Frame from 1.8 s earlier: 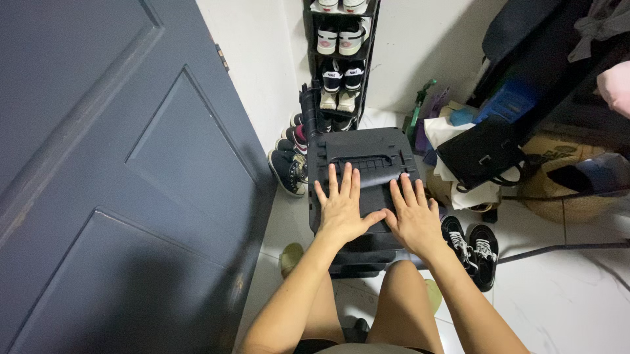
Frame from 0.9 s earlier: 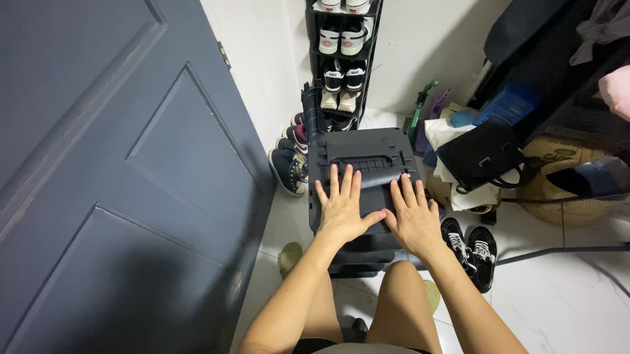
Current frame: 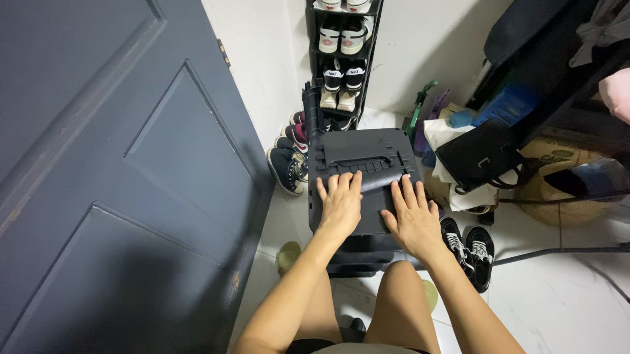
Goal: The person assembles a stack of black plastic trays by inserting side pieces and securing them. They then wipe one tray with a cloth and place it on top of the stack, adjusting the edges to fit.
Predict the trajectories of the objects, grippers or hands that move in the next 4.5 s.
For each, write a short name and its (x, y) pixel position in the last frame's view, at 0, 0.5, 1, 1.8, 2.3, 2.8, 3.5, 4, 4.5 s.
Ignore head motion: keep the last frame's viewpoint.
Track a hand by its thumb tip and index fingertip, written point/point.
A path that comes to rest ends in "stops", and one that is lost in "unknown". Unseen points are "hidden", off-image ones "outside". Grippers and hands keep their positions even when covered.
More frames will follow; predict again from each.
black plastic side piece: (372, 180) (353, 163) (306, 158) (307, 178) (341, 178) (337, 166) (331, 166) (384, 191) (474, 193)
black plastic side piece: (358, 151) (358, 151) (358, 151) (357, 165) (357, 170) (364, 166) (373, 166) (386, 168) (386, 168)
left hand: (360, 198)/(359, 172) (358, 185)/(338, 165) (317, 169)/(314, 168) (317, 178)/(316, 169) (345, 179)/(344, 170) (345, 160)/(340, 153) (316, 155)/(340, 147) (374, 171)/(394, 190) (376, 202)/(376, 186)
right hand: (384, 213)/(396, 183) (394, 208)/(408, 177) (372, 187)/(360, 155) (363, 191)/(380, 168) (354, 184)/(361, 166) (363, 191)/(380, 160) (372, 181)/(386, 157) (394, 187)/(384, 173) (497, 184)/(495, 180)

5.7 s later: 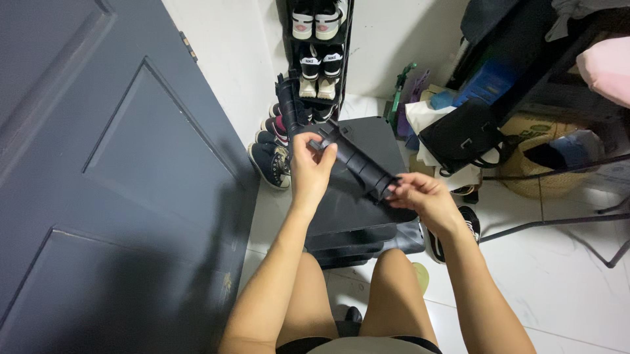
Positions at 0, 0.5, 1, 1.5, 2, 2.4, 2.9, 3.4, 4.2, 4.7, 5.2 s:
black plastic side piece: (356, 162) (408, 146) (425, 71) (405, 74) (403, 77) (403, 75) (405, 71) (405, 72) (396, 91) stops
left hand: (335, 145)/(319, 137) (373, 142)/(360, 119) (394, 172)/(378, 135) (390, 127)/(382, 101) (392, 123)/(382, 108) (389, 118)/(384, 107) (375, 109)/(380, 106) (375, 111)/(379, 107) (371, 116)/(368, 108) (362, 184)/(361, 156) (360, 239)/(364, 197)
right hand: (402, 188)/(396, 177) (399, 144)/(394, 140) (413, 63)/(412, 68) (392, 68)/(391, 77) (389, 76)/(388, 82) (386, 69)/(389, 78) (387, 71)/(388, 77) (386, 74)/(386, 83) (398, 124)/(400, 110) (390, 187)/(395, 165) (391, 218)/(392, 197)

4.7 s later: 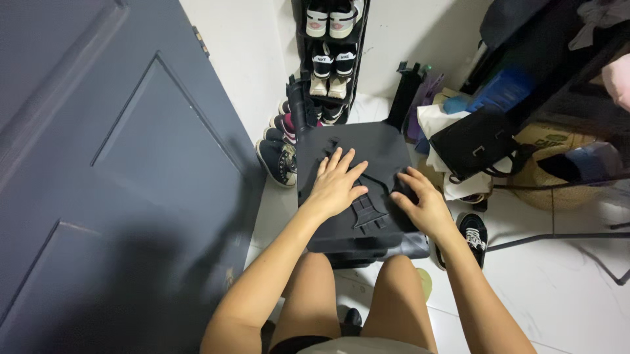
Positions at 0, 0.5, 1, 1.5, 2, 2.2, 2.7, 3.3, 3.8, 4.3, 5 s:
black plastic side piece: (358, 197) (358, 197) (348, 203) (304, 176) (338, 188) (341, 184) (369, 190) (458, 212) (475, 187) (454, 180) (442, 172)
left hand: (366, 192)/(366, 163) (361, 249)/(367, 206) (346, 238)/(354, 217) (277, 178)/(286, 178) (312, 181)/(311, 174) (319, 181)/(314, 170) (352, 192)/(333, 185) (403, 253)/(405, 203) (403, 251)/(413, 221) (405, 255)/(412, 221) (460, 196)/(448, 131)
right hand: (395, 197)/(400, 175) (394, 229)/(396, 207) (392, 229)/(393, 210) (390, 231)/(392, 212) (392, 233)/(393, 213) (393, 236)/(393, 214) (406, 216)/(391, 214) (470, 199)/(480, 189) (487, 165)/(492, 163) (446, 165)/(445, 164) (423, 169)/(423, 171)

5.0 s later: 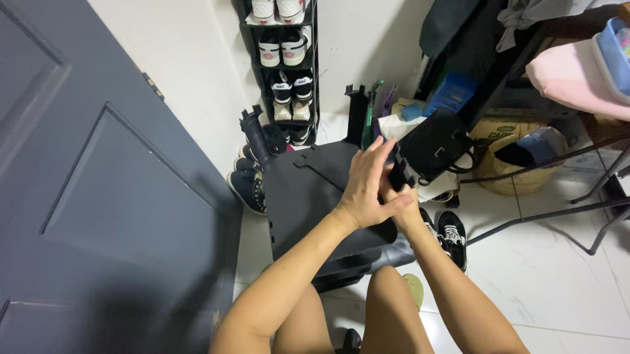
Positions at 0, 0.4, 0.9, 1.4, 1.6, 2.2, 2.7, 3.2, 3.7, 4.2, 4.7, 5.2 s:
black plastic side piece: (399, 177) (396, 186) (389, 197) (390, 200) (381, 207) (378, 204) (388, 191) (382, 199) (392, 179) (397, 191) (408, 198) (410, 185)
left hand: (409, 200)/(388, 142) (380, 195)/(389, 183) (371, 200)/(376, 200) (371, 194)/(380, 193) (389, 225)/(375, 191) (391, 222)/(375, 201) (403, 243)/(382, 213) (383, 253)/(388, 229) (372, 204)/(368, 172) (375, 194)/(381, 192) (381, 196)/(380, 197) (379, 189)/(383, 174)
right hand: (380, 178)/(380, 180) (395, 212)/(388, 194) (384, 221)/(379, 219) (384, 227)/(374, 209) (380, 231)/(372, 209) (373, 232)/(366, 217) (379, 196)/(370, 204) (370, 198)/(366, 202) (381, 196)/(389, 168) (381, 180)/(380, 183) (385, 185)/(385, 191) (394, 204)/(397, 190)

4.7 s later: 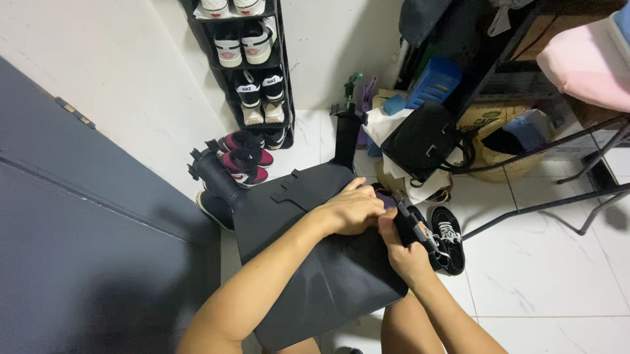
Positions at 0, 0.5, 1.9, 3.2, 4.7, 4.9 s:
black plastic side piece: (408, 226) (408, 218) (379, 237) (364, 249) stops
black plastic side piece: (313, 201) (313, 201) (313, 201) (306, 228) (243, 241) (238, 238)
left hand: (376, 222)/(376, 223) (374, 219)/(377, 200) (390, 256)/(369, 217) (255, 293)/(232, 264) (248, 290)/(237, 267) (258, 285)/(240, 271)
right hand: (381, 219)/(381, 225) (394, 236)/(395, 216) (397, 255)/(385, 222) (309, 269)/(321, 229) (227, 306)/(245, 288) (305, 311)/(323, 297)

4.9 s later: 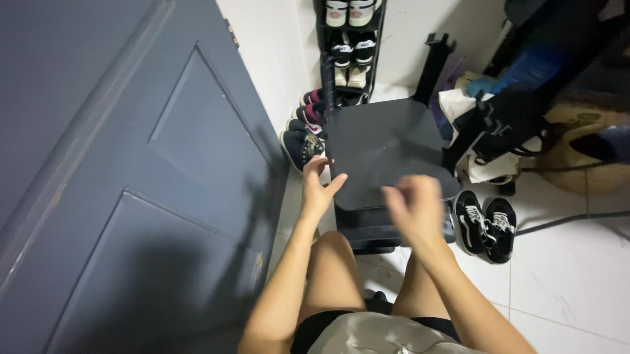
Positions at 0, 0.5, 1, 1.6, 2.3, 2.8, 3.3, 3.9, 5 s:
black plastic side piece: (432, 70) (413, 56) (360, 50) (351, 77) stops
black plastic side piece: (471, 134) (459, 115) (435, 72) (437, 65) stops
black plastic side piece: (330, 143) (323, 143) (345, 156) (418, 175) (418, 171) (414, 161) stops
stack of black plastic trays: (389, 160) (377, 149) (365, 139) (380, 146) stops
left hand: (343, 177)/(331, 163) (341, 172)/(328, 157) (370, 177)/(340, 166) (391, 195)/(392, 180) (393, 187)/(391, 190) (393, 178)/(398, 179) (390, 174)/(397, 179) (386, 176)/(397, 179) (398, 180)/(396, 165)
right hand: (388, 192)/(405, 186) (435, 168)/(438, 156) (428, 122)/(434, 109) (438, 188)/(438, 175) (431, 178)/(420, 192) (429, 177)/(404, 178) (427, 170)/(404, 175) (431, 176)/(399, 182) (427, 173)/(402, 176)

